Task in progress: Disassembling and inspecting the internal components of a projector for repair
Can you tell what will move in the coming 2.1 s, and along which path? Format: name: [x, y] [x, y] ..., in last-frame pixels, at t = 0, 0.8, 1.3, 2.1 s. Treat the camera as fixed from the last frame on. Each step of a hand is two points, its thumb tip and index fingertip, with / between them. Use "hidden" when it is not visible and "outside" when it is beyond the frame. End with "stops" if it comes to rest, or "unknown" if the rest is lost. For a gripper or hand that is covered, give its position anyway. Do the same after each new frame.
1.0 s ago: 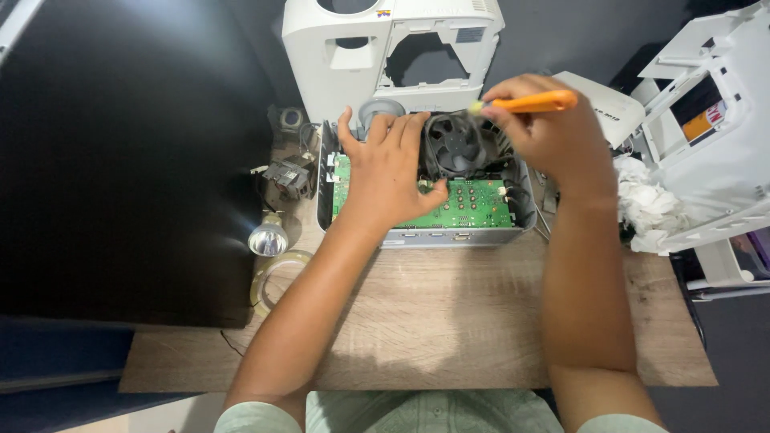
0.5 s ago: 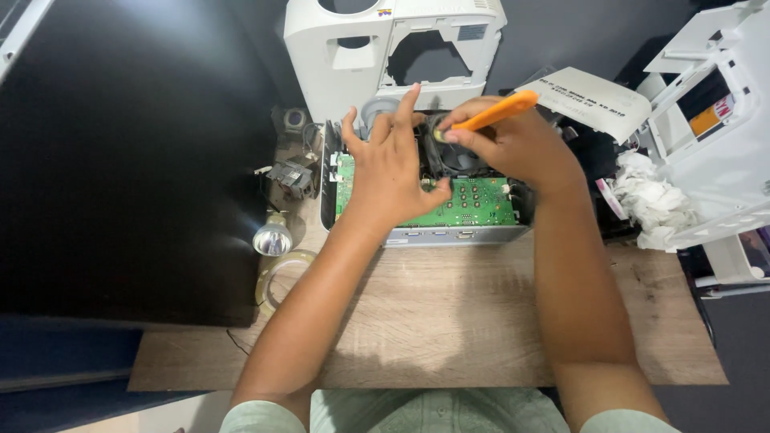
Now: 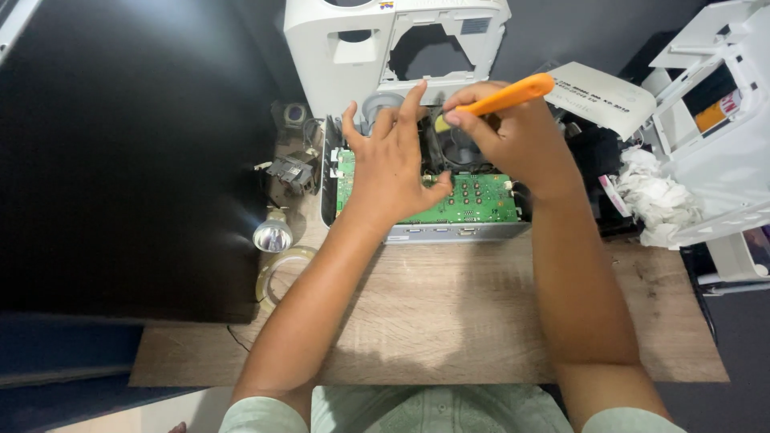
orange-handled brush: [496, 101] [476, 120] [529, 101] [509, 110]
right hand: [453, 115]/[449, 110] [448, 127]/[456, 124] [498, 108]/[500, 106] [493, 133]/[491, 130]

